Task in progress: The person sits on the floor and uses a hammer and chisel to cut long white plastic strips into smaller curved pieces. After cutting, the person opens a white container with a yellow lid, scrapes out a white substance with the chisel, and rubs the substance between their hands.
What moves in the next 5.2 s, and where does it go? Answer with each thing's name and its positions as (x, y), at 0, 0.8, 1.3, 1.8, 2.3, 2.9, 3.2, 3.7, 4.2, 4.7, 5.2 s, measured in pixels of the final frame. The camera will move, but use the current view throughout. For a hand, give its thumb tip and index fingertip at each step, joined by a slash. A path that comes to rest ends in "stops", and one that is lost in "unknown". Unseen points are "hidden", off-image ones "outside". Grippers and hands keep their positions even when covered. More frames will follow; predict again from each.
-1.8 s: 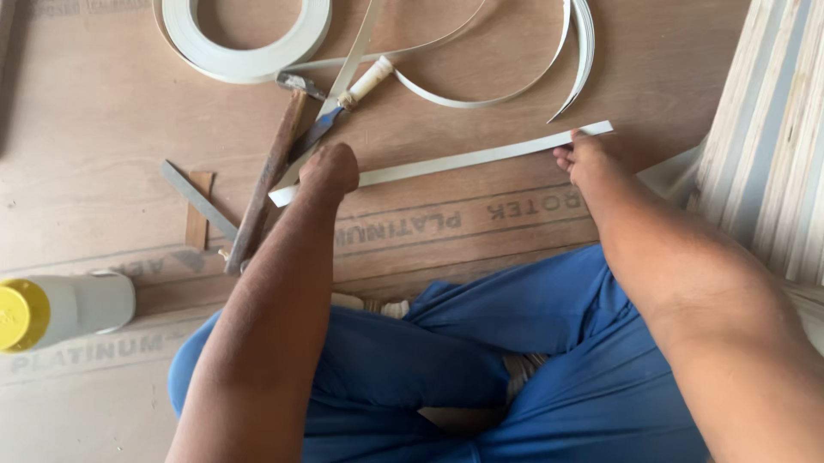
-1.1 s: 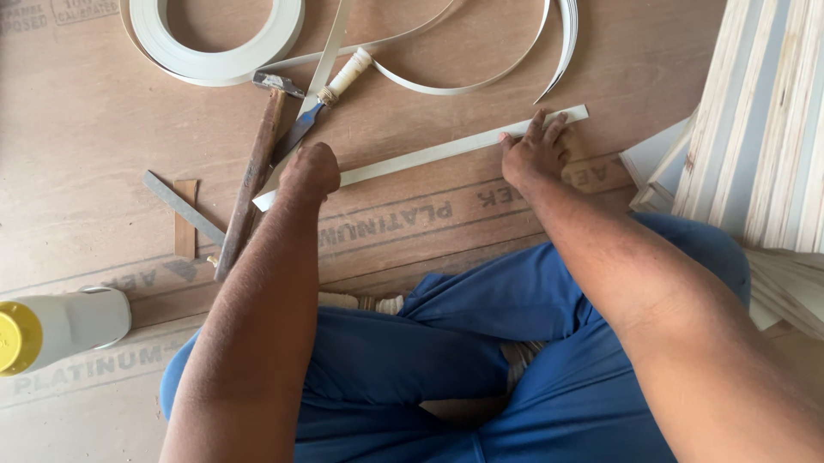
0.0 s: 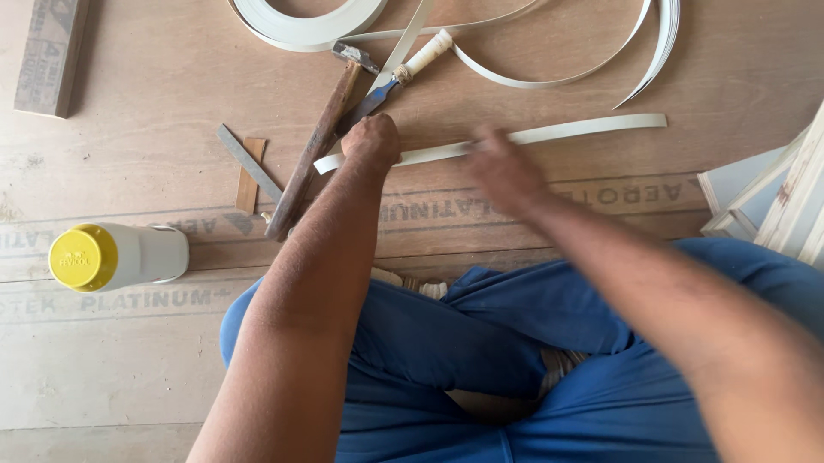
chisel with white handle: (397, 78) (397, 78) (415, 73) (407, 40) (366, 121) (369, 134) (371, 139) (374, 143) (377, 137) (387, 127) (393, 126)
roll of white edge banding with loose end: (309, 10) (314, 15) (318, 5) (319, 3) (324, 10) (323, 17) (323, 21) (324, 26) (326, 26) (322, 15) (322, 15)
curved white plastic strip: (528, 135) (535, 140) (544, 142) (547, 141) (541, 147) (542, 147) (540, 148) (540, 149) (541, 148) (587, 27) (587, 27)
left hand: (396, 155)/(387, 141) (393, 156)/(384, 136) (403, 102)/(397, 77) (398, 77)/(386, 49) (382, 151)/(371, 133) (383, 157)/(365, 142) (385, 160)/(366, 142) (388, 161)/(369, 132) (388, 161)/(371, 146) (392, 154)/(387, 130) (296, 199)/(281, 168)
right hand: (478, 169)/(468, 150) (419, 197)/(404, 163) (417, 203)/(405, 162) (418, 199)/(406, 160) (422, 205)/(407, 164) (423, 208)/(407, 164) (421, 208)/(407, 164) (419, 209)/(406, 165) (417, 195)/(410, 159) (373, 142)/(370, 100) (383, 136)/(386, 107)

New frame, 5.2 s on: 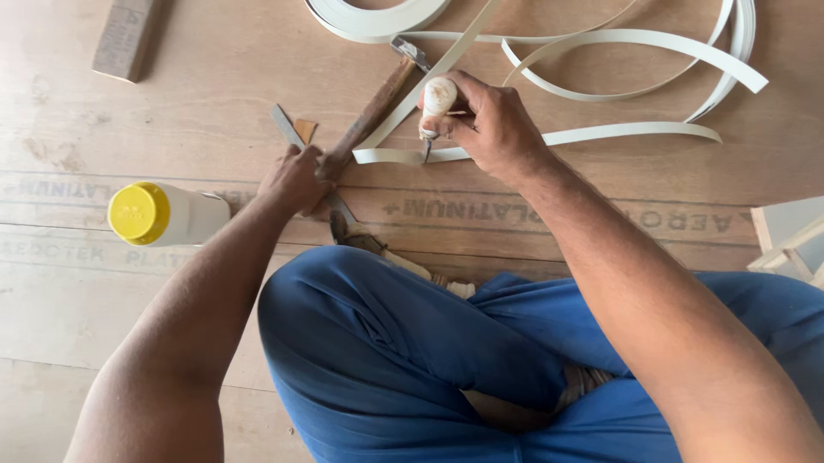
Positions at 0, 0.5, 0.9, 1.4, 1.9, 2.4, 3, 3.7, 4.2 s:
chisel with white handle: (434, 116) (419, 125) (409, 132) (399, 134) (408, 120) (312, 45) (334, 132) (352, 190) (352, 190)
hammer with wooden handle: (368, 121) (328, 85) (264, 94) (317, 143) (323, 130) (277, 229) (274, 265) stops
roll of white edge banding with loose end: (377, 9) (377, 9) (377, 9) (377, 9) (377, 9) (377, 9) (377, 9) outside outside
curved white plastic strip: hidden hidden hidden hidden (604, 108) (604, 108) (604, 108) outside outside
left hand: (330, 183)/(320, 152) (303, 139)/(285, 136) (275, 192)/(268, 186) (275, 236)/(252, 230) (285, 231)/(260, 230) (274, 296)/(252, 282) (234, 126)/(210, 124) outside outside
right hand: (423, 126)/(429, 98) (420, 121)/(427, 98) (415, 122)/(422, 99) (413, 123)/(419, 104) (417, 119)/(425, 98) (482, 25)/(476, 9) (428, 165)/(442, 144) (585, 104)/(605, 31) (745, 23)/outside

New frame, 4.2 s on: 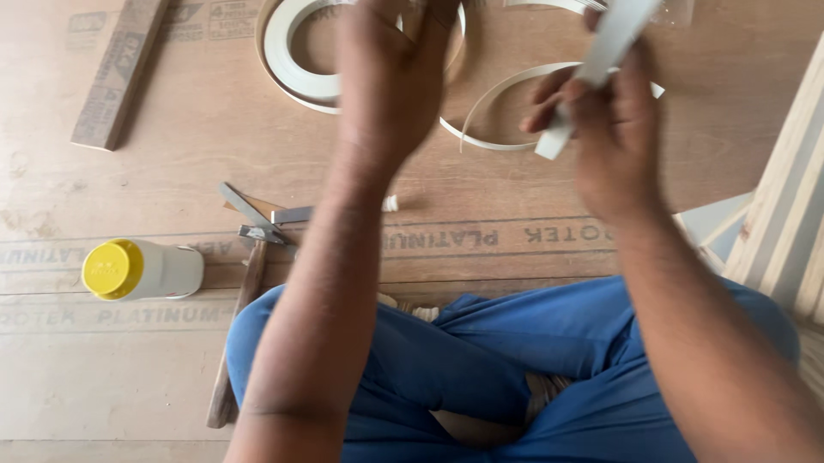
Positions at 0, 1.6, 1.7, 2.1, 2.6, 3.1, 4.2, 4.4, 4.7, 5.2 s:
roll of white edge banding with loose end: (315, 41) (319, 55) (323, 54) (341, 58) (331, 52) (334, 39) (330, 45) (337, 44) (335, 48) (330, 48)
curved white plastic strip: (612, 39) hidden hidden (783, 88) (773, 58) (703, 150) (591, 131) (592, 133) (594, 135) (586, 131)
left hand: outside (391, 161)/(386, 136) (375, 162)/(374, 152) (296, 150)/(289, 138) (487, 94)/(484, 67) (507, 89)/(519, 58) (503, 194)/(513, 200) (495, 202)/(500, 199) (477, 201)/(495, 198) (481, 187)/(483, 192)

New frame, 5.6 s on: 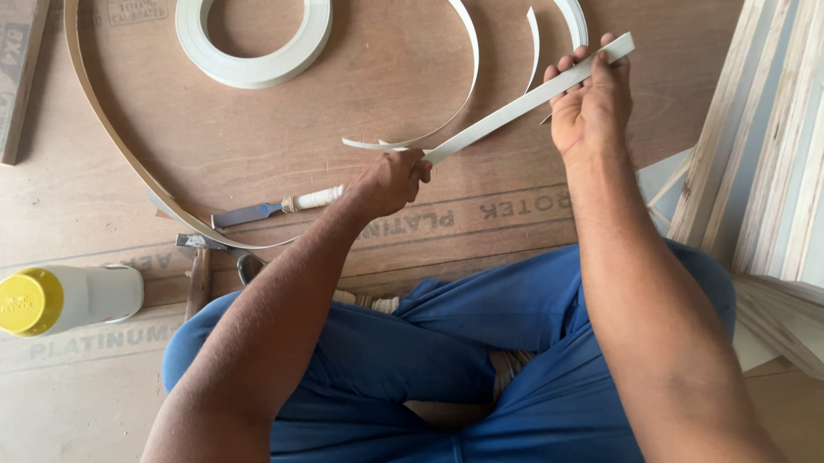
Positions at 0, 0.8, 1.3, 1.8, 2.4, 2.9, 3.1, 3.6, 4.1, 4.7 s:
chisel with white handle: (283, 206) (283, 206) (283, 206) (283, 206) (283, 206) (283, 206) (283, 206) (283, 206) (283, 206) (242, 215)
roll of white edge banding with loose end: (252, 23) (232, 13) (257, 14) (248, 25) (252, 17) (252, 19) (248, 19) (242, 24) (255, 22) (255, 28)
curved white plastic strip: (521, 105) (517, 107) (524, 151) (516, 161) (516, 160) (517, 150) (515, 150) (504, 148) stops
left hand: (419, 166)/(421, 176) (426, 165)/(428, 164) (399, 177)/(399, 182) (387, 171)/(387, 176) (386, 176)/(385, 176) (381, 172)/(384, 174) (385, 178)/(384, 167) (381, 175)/(380, 158) (288, 225)/(273, 217) (221, 227)/(228, 230)
right hand: (608, 54)/(605, 38) (599, 52)/(603, 39) (640, 116)/(642, 106) (627, 135)/(635, 125) (626, 137)/(640, 131) (626, 119)/(635, 119) (612, 127)/(640, 124) (414, 205)/(392, 181) stops

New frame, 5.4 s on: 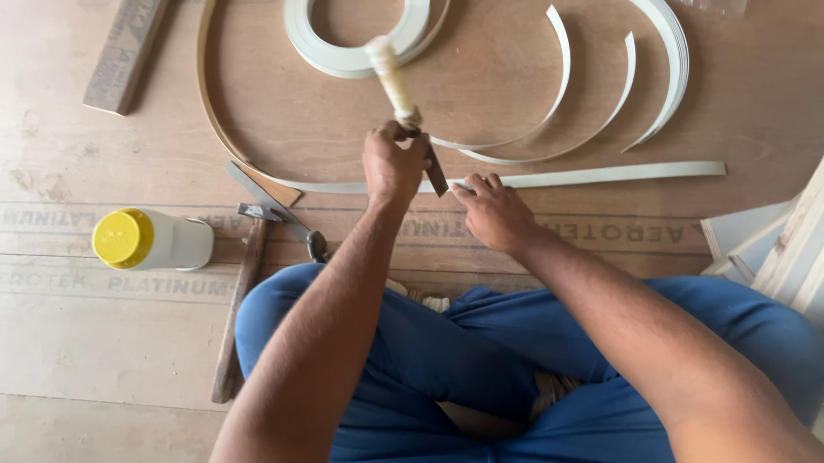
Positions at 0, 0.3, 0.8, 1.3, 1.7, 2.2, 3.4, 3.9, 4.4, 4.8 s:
chisel with white handle: (408, 120) (403, 133) (373, 157) (424, 155) (428, 155) (427, 155) (448, 150) stops
hammer with wooden handle: (241, 300) (241, 300) (241, 300) (241, 300) (241, 300) (241, 300) (241, 300) (241, 300) (244, 276) (275, 205)
roll of white edge banding with loose end: (357, 18) (360, 24) (363, 31) (369, 30) (369, 33) (373, 27) (365, 33) stops
curved white plastic strip: (586, 176) (587, 176) (584, 179) (587, 178) (589, 178) (590, 179) (666, 85) stops
left hand: (423, 130)/(413, 129) (416, 150)/(405, 148) (390, 165)/(385, 165) (439, 168)/(427, 160) (441, 172)/(429, 170) (439, 174)/(428, 171) (452, 176)/(440, 163) (340, 165)/(332, 160) (244, 297)/(228, 287) (251, 263)/(244, 243)
right hand: (471, 215)/(454, 184) (469, 217)/(456, 186) (473, 217)/(453, 186) (472, 213)/(454, 186) (472, 213)/(453, 191) (470, 215)/(453, 192) (440, 168)/(442, 124) (442, 164)/(448, 140) stops

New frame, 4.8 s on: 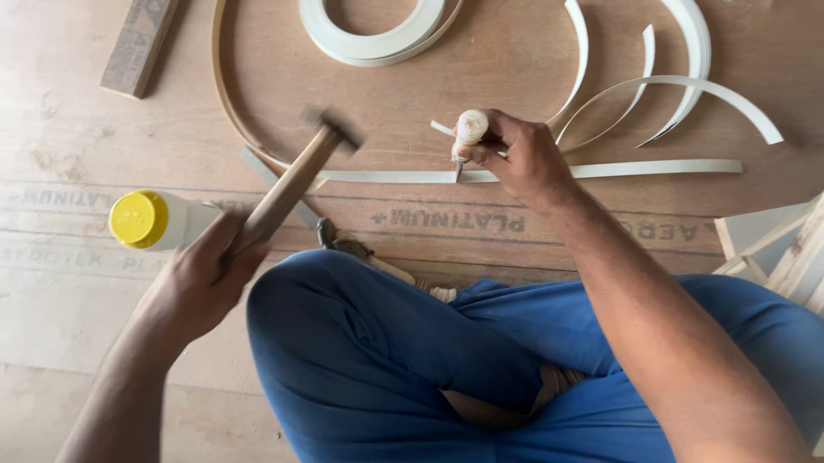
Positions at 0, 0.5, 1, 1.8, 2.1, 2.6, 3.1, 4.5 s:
chisel with white handle: (466, 141) (476, 145) (474, 150) (477, 257) (485, 271) stops
hammer with wooden handle: (286, 193) (428, 156) (425, 145) (324, 218) (305, 260) stops
roll of white edge banding with loose end: (373, 13) (373, 13) (373, 13) (373, 13) (373, 13) (399, 7) outside outside
curved white plastic strip: hidden hidden (638, 150) (638, 150) (625, 151) (555, 37) (557, 77) (622, 107)
left hand: (262, 251)/(256, 231) (369, 196)/(353, 179) (350, 194)/(331, 188) (316, 225)/(317, 205) (297, 192)/(290, 171) (416, 85)/(429, 68) (514, 118)/(521, 107) (540, 159)/(539, 159)
right hand: (460, 153)/(465, 126) (469, 150)/(469, 132) (466, 158)/(466, 139) (442, 253)/(451, 235) (492, 176)/(500, 160) (574, 107)/(564, 113) (564, 84)/(570, 38) (748, 20)/(728, 12)

